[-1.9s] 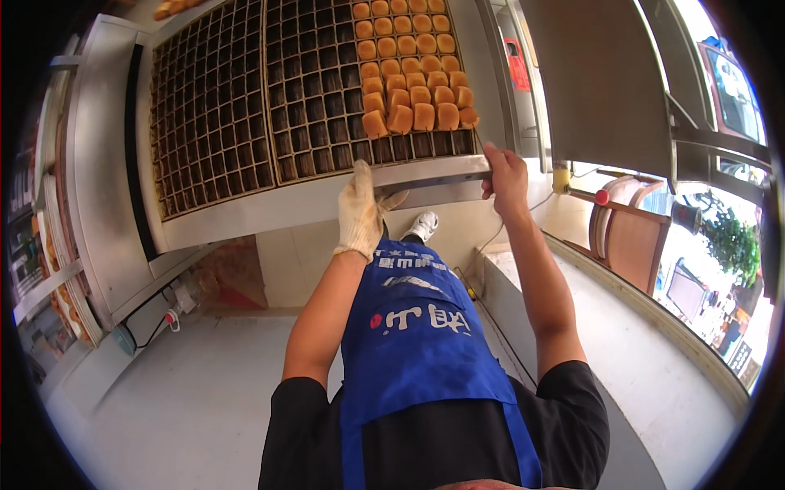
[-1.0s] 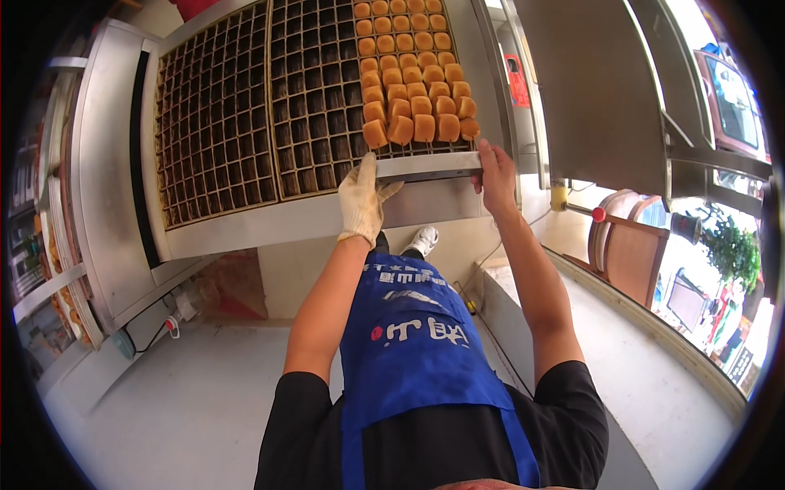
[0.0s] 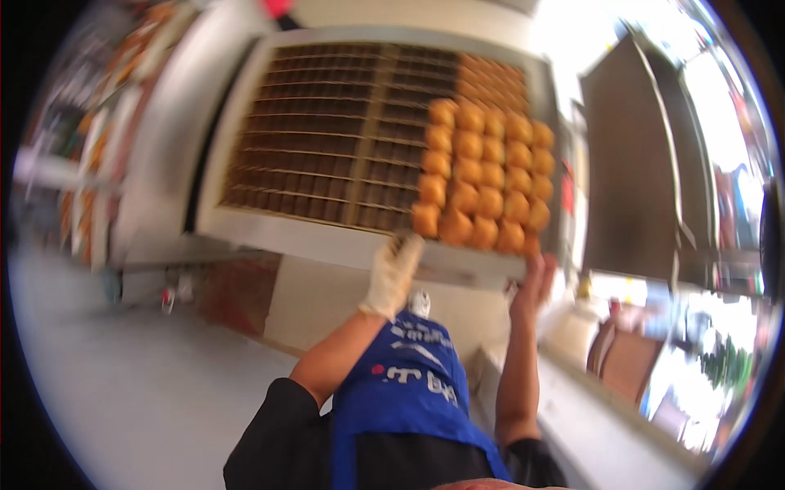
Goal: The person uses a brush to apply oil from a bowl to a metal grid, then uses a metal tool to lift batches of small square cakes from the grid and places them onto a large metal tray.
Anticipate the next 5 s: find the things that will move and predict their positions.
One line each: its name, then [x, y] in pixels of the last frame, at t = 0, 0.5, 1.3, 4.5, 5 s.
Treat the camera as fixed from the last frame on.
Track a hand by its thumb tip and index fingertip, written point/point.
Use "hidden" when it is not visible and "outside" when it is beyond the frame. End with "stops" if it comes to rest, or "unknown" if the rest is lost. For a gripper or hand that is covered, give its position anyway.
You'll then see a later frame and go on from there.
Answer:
metal lifting fork with long tines: [472, 261] [225, 348] [79, 246] hidden [65, 193]
batch of small square cakes: [486, 176] [179, 275] [73, 206] [85, 190] [85, 190]
narrow scraper with dark handle: hidden hidden hidden [91, 165] [74, 219]
left hand: [417, 240]/[421, 243] [187, 373]/[198, 358] [57, 258]/[67, 245] [91, 180]/[93, 173] [76, 235]/[79, 234]
right hand: [539, 258]/[536, 261] [256, 292]/[265, 288] [76, 223]/[84, 224] unknown

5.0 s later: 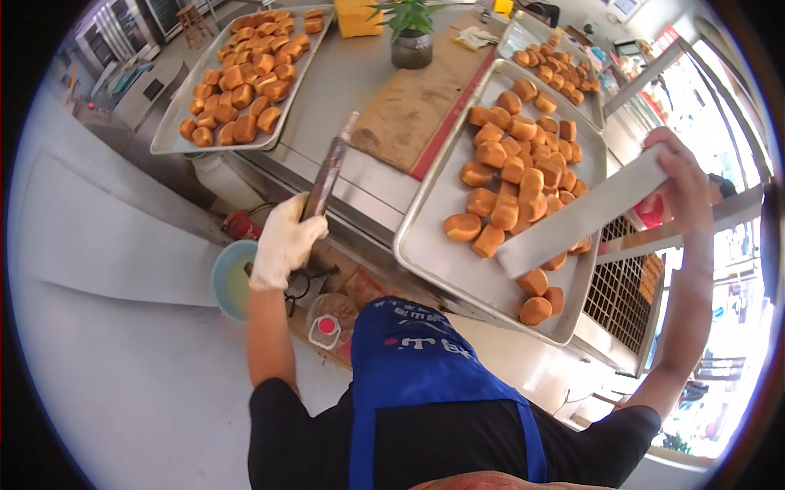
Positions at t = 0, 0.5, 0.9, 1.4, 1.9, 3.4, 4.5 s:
metal lifting fork with long tines: [584, 212] [387, 131] [379, 112] [364, 117] [610, 268] hidden hidden
narrow scraper with dark handle: [328, 175] [271, 226] [328, 150] [279, 146] [609, 366] [643, 367] [633, 324]
left hand: [325, 220]/[322, 217] [323, 245]/[316, 238] [345, 193]/[342, 184] [321, 179]/[319, 175] [584, 396]/[580, 391] [649, 378]/[649, 365] [633, 392]/[622, 387]
right hand: [671, 149]/[649, 146] [415, 61]/[403, 67] [402, 69]/[396, 74] [400, 91]/[404, 88] [611, 386]/[600, 378] [640, 364]/[634, 364] [641, 313]/[638, 315]

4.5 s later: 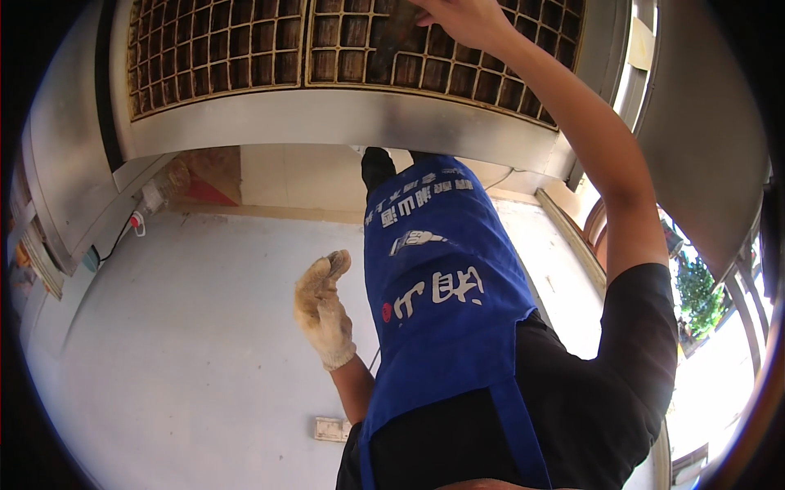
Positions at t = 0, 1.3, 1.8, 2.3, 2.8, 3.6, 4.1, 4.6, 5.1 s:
narrow scraper with dark handle: [395, 27] [373, 19] [250, 152] [235, 233] [414, 101] [349, 21] [193, 99] [110, 277] hidden
left hand: [328, 302]/[324, 260] [327, 316]/[331, 284] [299, 316]/[290, 303] [276, 309]/[236, 302] [290, 291]/[281, 292] [315, 295]/[327, 310] [268, 273]/[265, 260] [150, 304]/[149, 295] [101, 281]/[105, 273]
right hand: outside outside [248, 49]/[240, 83] [205, 190]/[215, 188] [477, 59]/[451, 53] [336, 16]/[344, 1] outside/[209, 24] [73, 268]/[74, 254] unknown

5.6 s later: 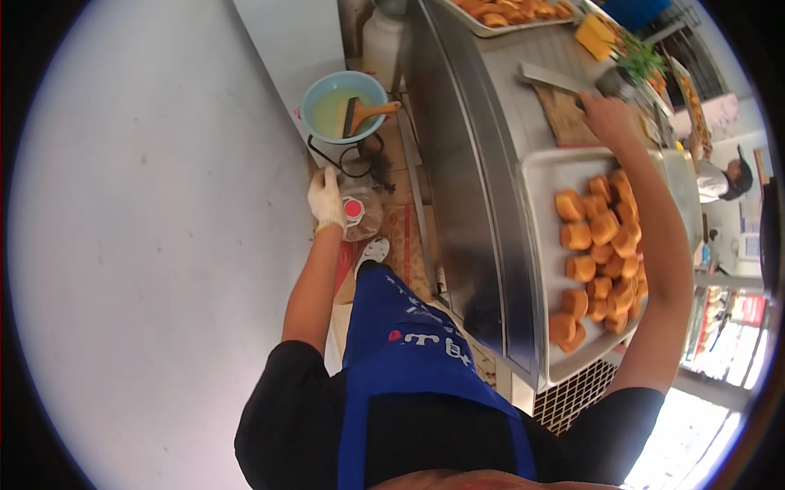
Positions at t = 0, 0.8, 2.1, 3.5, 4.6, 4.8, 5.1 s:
light blue oil bowl: [343, 108] [333, 109] [372, 331] [522, 419] [540, 392] [536, 387] [524, 386]
wide brush with wooden handle: [362, 114] [362, 114] [382, 351] [531, 419] [535, 396] [543, 393] [558, 363]
left hand: [329, 167]/[329, 170] [301, 124]/[299, 128] [311, 329]/[305, 306] [512, 399]/[507, 395] [536, 369]/[529, 362] [528, 364]/[522, 358] [509, 362]/[504, 356]
right hand: [588, 110]/[586, 100] [598, 119]/[603, 107] [443, 409]/[470, 388] [544, 436]/[546, 433] [556, 415]/[552, 412] [560, 414]/[557, 414] [573, 382]/[569, 380]

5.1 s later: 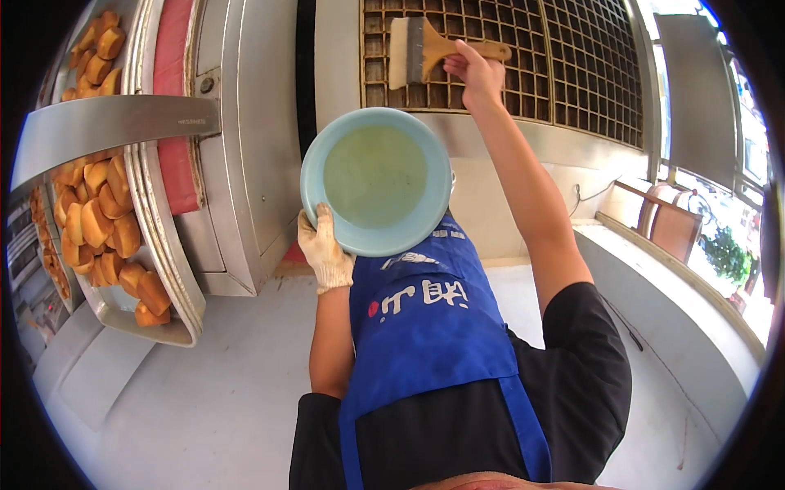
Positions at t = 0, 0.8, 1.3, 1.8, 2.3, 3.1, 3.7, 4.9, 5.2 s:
light blue oil bowl: [375, 181] [378, 199] [370, 197] [392, 176] [410, 159] [407, 138] [410, 124] [379, 162] [386, 160]
wide brush with wooden handle: [435, 50] [529, 85] [401, 69] [516, 85] [558, 95] [553, 73] [485, 83] [409, 20] [485, 32]
left hand: [322, 205]/[322, 200] [323, 223]/[322, 217] [314, 221]/[311, 212] [340, 201]/[332, 193] [372, 192]/[347, 189] [359, 163]/[343, 161] [354, 144]/[349, 142] [322, 190]/[320, 188] [328, 185]/[326, 185]
right hand: [459, 42]/[456, 46] [543, 82]/[542, 87] [406, 57]/[417, 66] [525, 78]/[531, 86] [564, 92]/[567, 92] [560, 71]/[564, 71] [502, 68]/[498, 64] [425, 9]/[423, 12] [500, 25]/[498, 28]

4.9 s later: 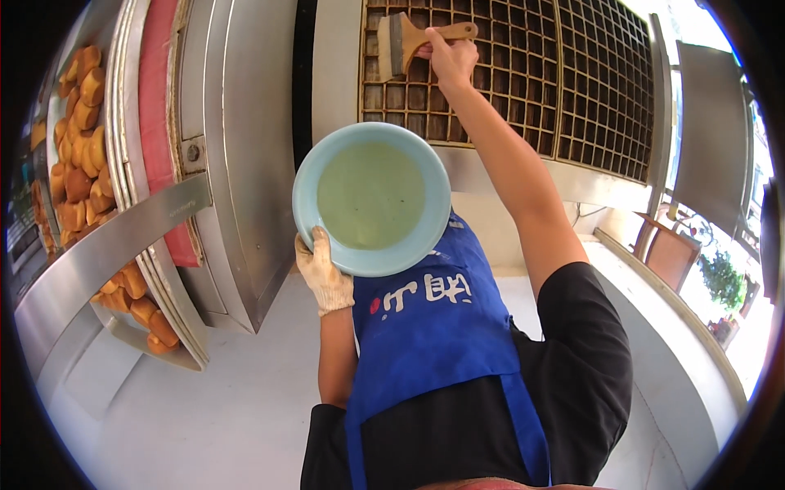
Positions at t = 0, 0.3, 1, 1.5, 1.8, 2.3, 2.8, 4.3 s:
light blue oil bowl: [372, 198] [377, 199] [362, 194] [371, 184] [374, 186] [383, 182] [389, 179] [400, 165]
wide brush with wooden handle: [415, 42] [495, 59] [415, 62] [549, 114] [538, 107] [569, 114] [564, 73] [583, 89]
left hand: [315, 226]/[314, 219] [320, 225]/[319, 220] [307, 225]/[300, 215] [317, 214]/[307, 204] [323, 216]/[308, 206] [331, 211]/[315, 201] [339, 204]/[321, 195] [352, 207]/[336, 196]
right hand: [432, 31]/[430, 33] [512, 53]/[510, 54] [425, 54]/[426, 56] [561, 113]/[562, 113] [548, 103]/[550, 103] [576, 111]/[580, 112] [576, 70]/[573, 83] [593, 88]/[593, 91]

